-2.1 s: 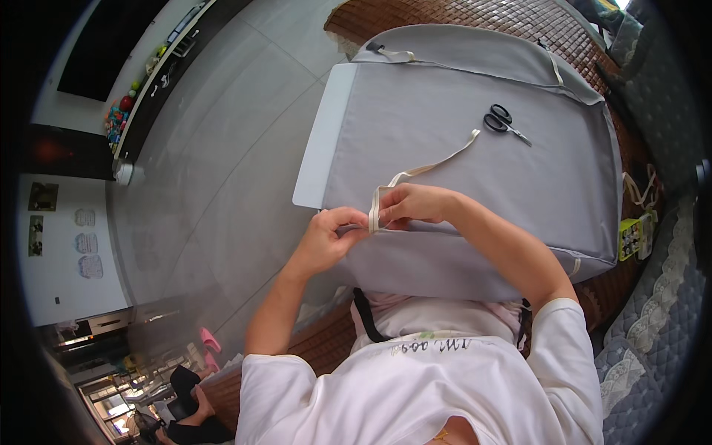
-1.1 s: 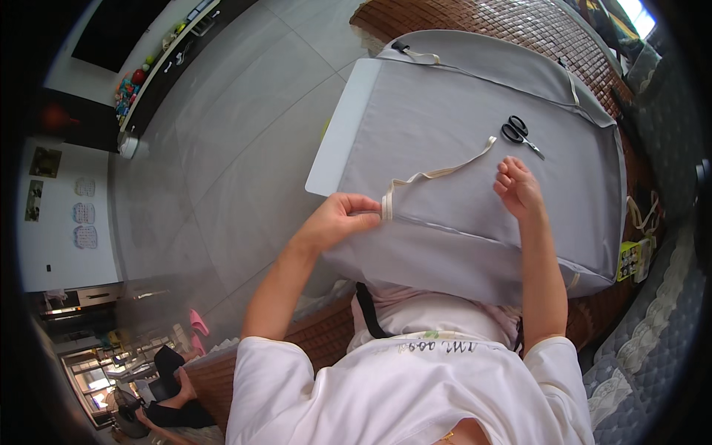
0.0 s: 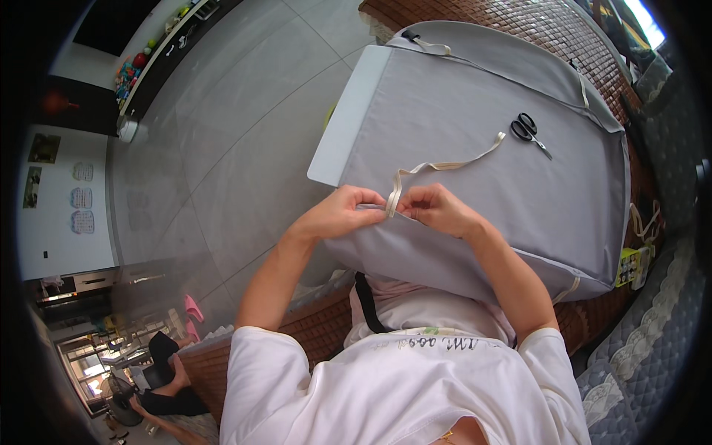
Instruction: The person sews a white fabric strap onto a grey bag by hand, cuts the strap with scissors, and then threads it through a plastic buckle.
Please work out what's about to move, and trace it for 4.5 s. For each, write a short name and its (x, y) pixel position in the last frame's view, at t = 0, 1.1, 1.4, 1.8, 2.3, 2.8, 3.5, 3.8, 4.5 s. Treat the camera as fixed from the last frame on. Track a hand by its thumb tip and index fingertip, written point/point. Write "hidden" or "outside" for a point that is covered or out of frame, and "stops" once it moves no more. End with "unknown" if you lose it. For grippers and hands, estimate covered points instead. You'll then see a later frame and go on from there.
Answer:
long white fabric strap: (436, 166) (439, 164) (440, 165) (440, 165) (438, 165) (441, 167) (439, 167) (439, 166) (452, 173)
right hand: (402, 214)/(395, 213) (412, 217)/(411, 210) (412, 216)/(427, 209) (403, 219)/(406, 214) (521, 213)/(521, 209) (417, 227)/(413, 221) (409, 235)/(407, 227) (400, 218)/(398, 210) (403, 201)/(404, 208)

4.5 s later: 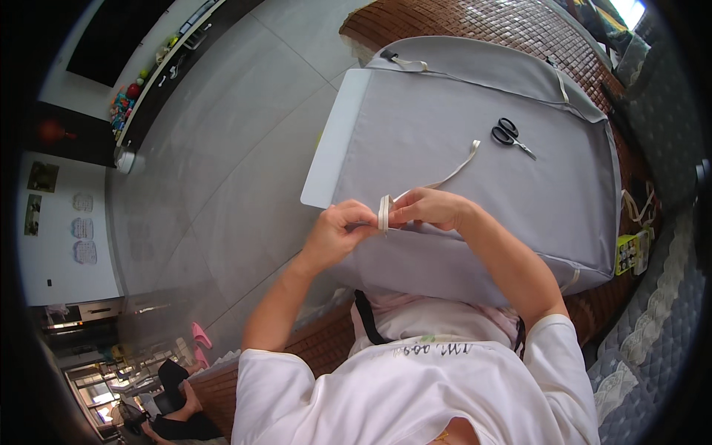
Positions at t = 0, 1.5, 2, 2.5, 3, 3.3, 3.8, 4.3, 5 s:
long white fabric strap: (432, 186) (414, 183) (415, 182) (415, 182) (415, 181) (416, 181) (423, 180) (415, 181) (416, 181)
left hand: (373, 228)/(376, 222) (376, 237)/(378, 224) (376, 236)/(379, 227) (380, 236)/(381, 226) (378, 237)/(380, 220) (381, 240)/(384, 222) (380, 232)/(378, 214) (370, 237)/(372, 230) (373, 233)/(369, 228)
right hand: (388, 218)/(390, 224) (390, 232)/(387, 232) (388, 237)/(384, 239) (387, 234)/(389, 227) (394, 232)/(401, 223) (399, 229)/(408, 220) (387, 232)/(382, 233) (448, 205)/(443, 203) (400, 235)/(397, 233)

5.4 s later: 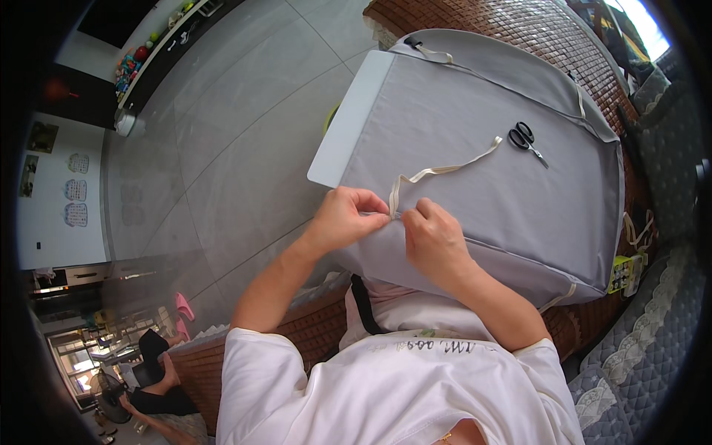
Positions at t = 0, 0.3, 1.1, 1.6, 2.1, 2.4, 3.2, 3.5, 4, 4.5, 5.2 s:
grey fabric bag: (484, 167) (484, 167) (484, 168) (484, 168) (488, 169) (488, 168) (487, 168) (488, 168) (484, 168) (481, 170) (461, 178)
long white fabric strap: (436, 170) (431, 168) (429, 168) (424, 169) (428, 155) (426, 167) (428, 169) (433, 174) (429, 187) (368, 287) hidden
left hand: (384, 218)/(382, 213) (377, 213)/(376, 211) (380, 214)/(378, 212) (377, 217)/(375, 210) (384, 223)/(386, 216) (380, 219)/(383, 211) (391, 224)/(401, 214) (389, 220)/(393, 215) (391, 267)/(392, 260) (300, 285)/(306, 290) (408, 255)/(408, 254)
right hand: (412, 232)/(409, 227) (395, 224)/(393, 219) (393, 220)/(394, 210) (416, 201)/(413, 189) (411, 183)/(402, 184) (398, 217)/(393, 219) (501, 166)/(499, 169) (433, 207)/(429, 199) (410, 233)/(406, 225) (424, 237)/(418, 230) (532, 233)/(517, 222)

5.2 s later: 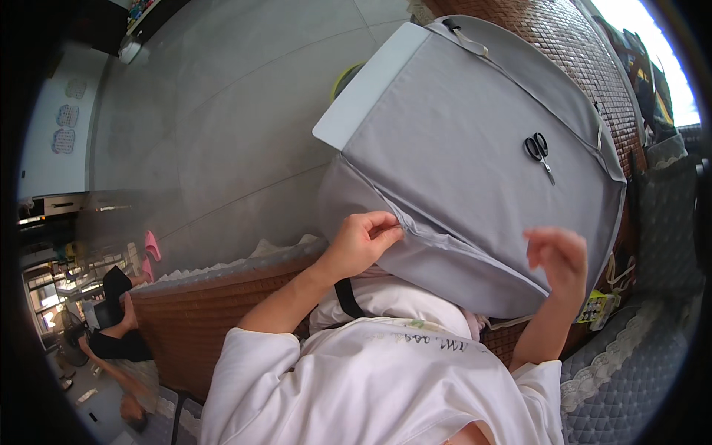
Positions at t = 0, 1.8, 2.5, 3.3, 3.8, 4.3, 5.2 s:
black-handled scissors: (540, 155) (540, 155) (540, 155) (540, 155) (540, 155) (540, 155) (526, 146)
sewing needle with thread: hidden (416, 179) (403, 180) (403, 189) (403, 194) (424, 181) (463, 157)
left hand: (400, 234)/(399, 233) (400, 206)/(399, 211) (397, 205)/(397, 210) (401, 198)/(405, 207) (402, 199)/(402, 209) (397, 204)/(396, 213) (435, 173)/(421, 165)
right hand: (538, 245)/(524, 230) (417, 184)/(416, 187) (412, 192)/(413, 192) (406, 235)/(406, 231) (409, 190)/(410, 193) (459, 148)/(459, 149) (519, 151)/(528, 152)

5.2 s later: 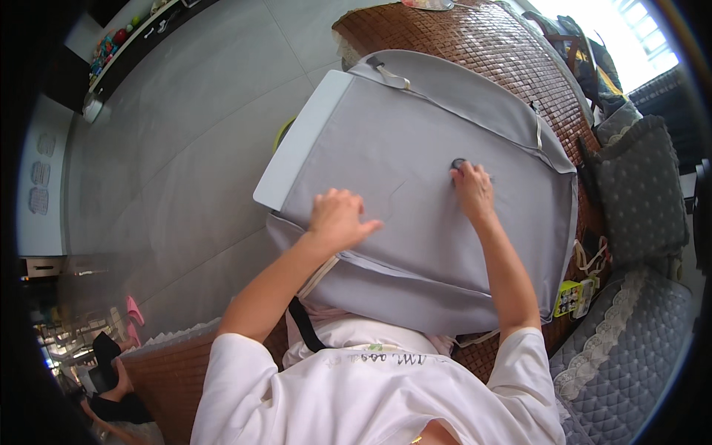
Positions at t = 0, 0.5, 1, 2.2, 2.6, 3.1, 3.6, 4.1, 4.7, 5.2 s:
long white fabric strap: (319, 275) (319, 275) (319, 275) (319, 275) (319, 275) (324, 255) (313, 129) (258, 99) (340, 128) (375, 144)
black-handled scissors: (462, 167) (458, 186) (377, 253) (524, 225) stops
second long white fabric strap: (478, 338) (478, 338) (478, 338) (478, 338) (478, 338) (478, 338) (541, 328) (621, 265) (540, 253) (540, 253)
sewing needle with thread: (394, 196) (377, 193) (372, 176) (542, 195) hidden hidden hidden hidden hidden hidden
left hand: (369, 216)/(355, 211) (364, 186)/(360, 189) (373, 174)/(376, 170) (536, 192)/(534, 189) (341, 224)/(368, 219) (346, 203)/(345, 216) (321, 92)/(314, 118) (273, 10)/(282, 27) (386, 80)/(384, 90) (416, 113)/(414, 122)
right hand: (455, 174)/(465, 172) (466, 200)/(466, 179) (377, 280)/(375, 241) (527, 202)/(528, 187) (563, 318)/(562, 312) (541, 322)/(543, 327) (564, 315)/(555, 320) (660, 262)/(651, 250) (447, 370)/(457, 363) (464, 346)/(466, 349)

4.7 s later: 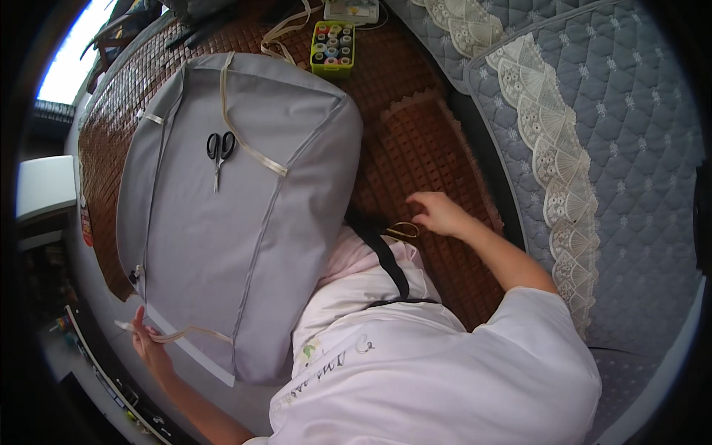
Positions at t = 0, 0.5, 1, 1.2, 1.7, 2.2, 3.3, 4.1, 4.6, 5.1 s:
grey fabric bag: (228, 211) (228, 211) (228, 211) (234, 210) (234, 209) (232, 213) (225, 173) (236, 163) (218, 177) (233, 171)
long white fabric strap: (172, 336) (172, 322) (190, 315) stops
black-handled scissors: (219, 156) (219, 156) (219, 156) (219, 156) (211, 137) (388, 63) hidden hidden (148, 147) hidden
second long white fabric strap: (228, 122) (228, 122) (228, 122) (228, 122) (228, 122) (228, 122) (165, 111) (162, 138) (49, 132) (55, 138)
black plastic buckle: hidden hidden (250, 97) (240, 109) hidden hidden (189, 65) (171, 81) (86, 57) (69, 101)
short white strap with buckle: (152, 118) (152, 118) (152, 118) (152, 118) (152, 118) (152, 118) (152, 118) (152, 118) (119, 251) (150, 155)
white lap board: (191, 348) (191, 348) (191, 348) (182, 341) (195, 351) (215, 358) (275, 298) (290, 293) stops
left hand: (131, 322)/(140, 310) (137, 321)/(145, 312) (218, 373)/(219, 378) (222, 359)/(231, 359) (236, 364)/(243, 361) (253, 371)/(260, 363) (330, 310)/(339, 297) (199, 290)/(182, 284) (101, 216)/(106, 212) (143, 154)/(134, 145)
right hand: (411, 219)/(408, 202) (384, 193)/(392, 187) (253, 101)/(254, 100) (241, 118)/(234, 116) (230, 118)/(223, 112) (389, 67)/(401, 56) (191, 73)/(188, 67) (168, 84)/(171, 78) (80, 74)/(84, 74) (66, 120)/(72, 120)

